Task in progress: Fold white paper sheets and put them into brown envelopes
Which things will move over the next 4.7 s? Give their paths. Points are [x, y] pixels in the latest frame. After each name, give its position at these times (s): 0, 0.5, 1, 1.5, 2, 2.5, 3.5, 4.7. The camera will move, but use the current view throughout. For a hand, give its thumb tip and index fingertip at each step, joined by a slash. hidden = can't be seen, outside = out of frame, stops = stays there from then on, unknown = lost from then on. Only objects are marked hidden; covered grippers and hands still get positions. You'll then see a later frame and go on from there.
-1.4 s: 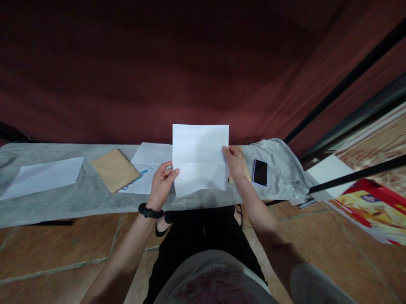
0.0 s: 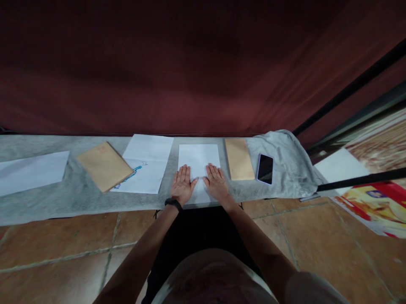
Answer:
left hand: [196, 180]/[190, 167] [198, 189]/[198, 176] [193, 183]/[192, 173] [165, 182]/[158, 170] [195, 199]/[193, 183] [186, 200]/[192, 195] [178, 173]/[179, 178] [181, 166]/[178, 168]
right hand: [205, 179]/[206, 167] [205, 188]/[206, 175] [200, 183]/[200, 173] [178, 177]/[179, 168] [209, 174]/[211, 163] [216, 204]/[213, 190] [220, 172]/[219, 172] [208, 169]/[209, 159]

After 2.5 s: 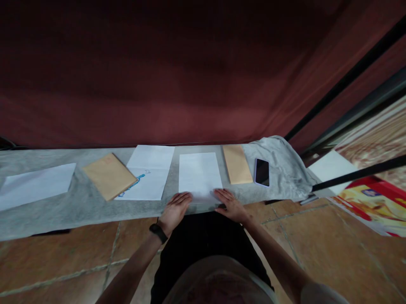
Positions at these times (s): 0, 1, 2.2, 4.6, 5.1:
brown envelope with red stamp: [109, 176] [109, 176] [109, 176] [108, 171] [120, 175]
left hand: [188, 204]/[194, 200] [180, 179]/[181, 184] [182, 173]/[179, 175] [118, 180]/[112, 180] unknown
right hand: [218, 208]/[213, 193] [219, 176]/[218, 177] [208, 174]/[209, 165] [199, 182]/[200, 172] [199, 182]/[200, 172]

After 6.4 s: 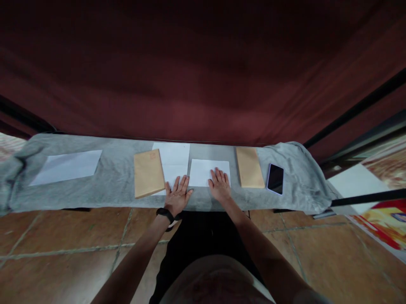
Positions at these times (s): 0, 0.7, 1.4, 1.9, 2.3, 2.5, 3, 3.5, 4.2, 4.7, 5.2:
left hand: [190, 190]/[189, 178] [203, 177]/[196, 168] [207, 168]/[201, 160] [203, 172]/[197, 163] [207, 182]/[203, 172] [205, 183]/[198, 173] [208, 181]/[204, 171] [206, 170]/[202, 161] [206, 186]/[203, 175] [203, 189]/[195, 178] [209, 194]/[209, 182]
right hand: [210, 181]/[212, 171] [218, 178]/[221, 169] [214, 170]/[219, 162] [222, 171]/[227, 163] [209, 181]/[212, 172] [216, 183]/[221, 173] [217, 183]/[220, 173] [214, 170]/[217, 162] [213, 187]/[216, 177] [221, 191]/[228, 180] [213, 194]/[214, 183]

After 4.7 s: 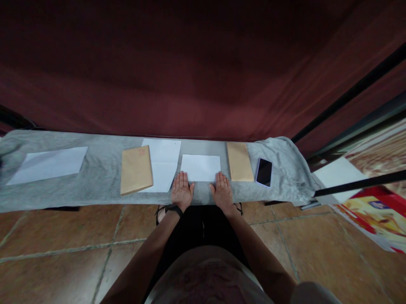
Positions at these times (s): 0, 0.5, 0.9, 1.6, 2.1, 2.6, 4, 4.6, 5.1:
white paper sheet: [200, 168] [201, 167] [200, 167] [202, 168] [200, 167] [204, 159] [200, 177] stops
left hand: [193, 184]/[185, 174] [199, 188]/[199, 176] [194, 188]/[189, 177] [197, 165]/[193, 157] [201, 178]/[195, 167] [198, 178]/[193, 168] [201, 172]/[202, 162] [199, 183]/[197, 171] [193, 200]/[194, 187]
right hand: [211, 185]/[218, 174] [203, 188]/[204, 178] [211, 188]/[216, 177] [207, 163]/[211, 155] [216, 170]/[223, 163] [218, 160]/[215, 161] [203, 172]/[205, 163] [205, 178]/[208, 167] [211, 197]/[213, 184]

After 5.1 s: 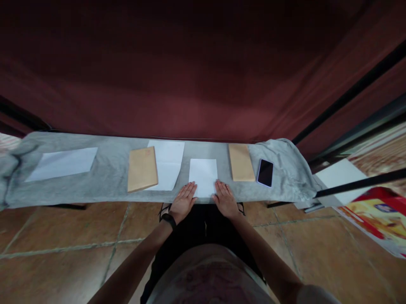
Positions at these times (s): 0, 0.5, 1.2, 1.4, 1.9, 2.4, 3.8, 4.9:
left hand: [196, 198]/[197, 186] [193, 196]/[198, 189] [191, 193]/[196, 192] [190, 193]/[196, 191] [194, 182]/[194, 183] [192, 173]/[190, 175] [192, 171]/[190, 171] [203, 175]/[194, 166]
right hand: [213, 196]/[215, 183] [215, 199]/[213, 185] [218, 195]/[212, 190] [220, 194]/[213, 190] [218, 183]/[217, 187] [216, 174]/[218, 175] [201, 178]/[205, 168] [215, 176]/[219, 167]

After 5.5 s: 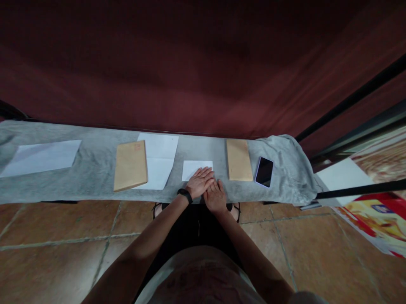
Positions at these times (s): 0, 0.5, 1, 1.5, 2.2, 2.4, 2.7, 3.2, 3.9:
left hand: [210, 180]/[213, 172] [211, 173]/[213, 165] [207, 174]/[209, 164] [199, 191]/[203, 178] [199, 189]/[198, 174] [199, 188]/[200, 175] [203, 181]/[204, 169] [197, 172]/[193, 162] [213, 173]/[215, 164]
right hand: [204, 191]/[204, 182] [203, 191]/[204, 181] [203, 190]/[204, 180] [201, 185]/[201, 175] [203, 179]/[205, 167] [202, 188]/[203, 176] [203, 186]/[204, 175] [202, 187]/[206, 174] [202, 188]/[204, 178]

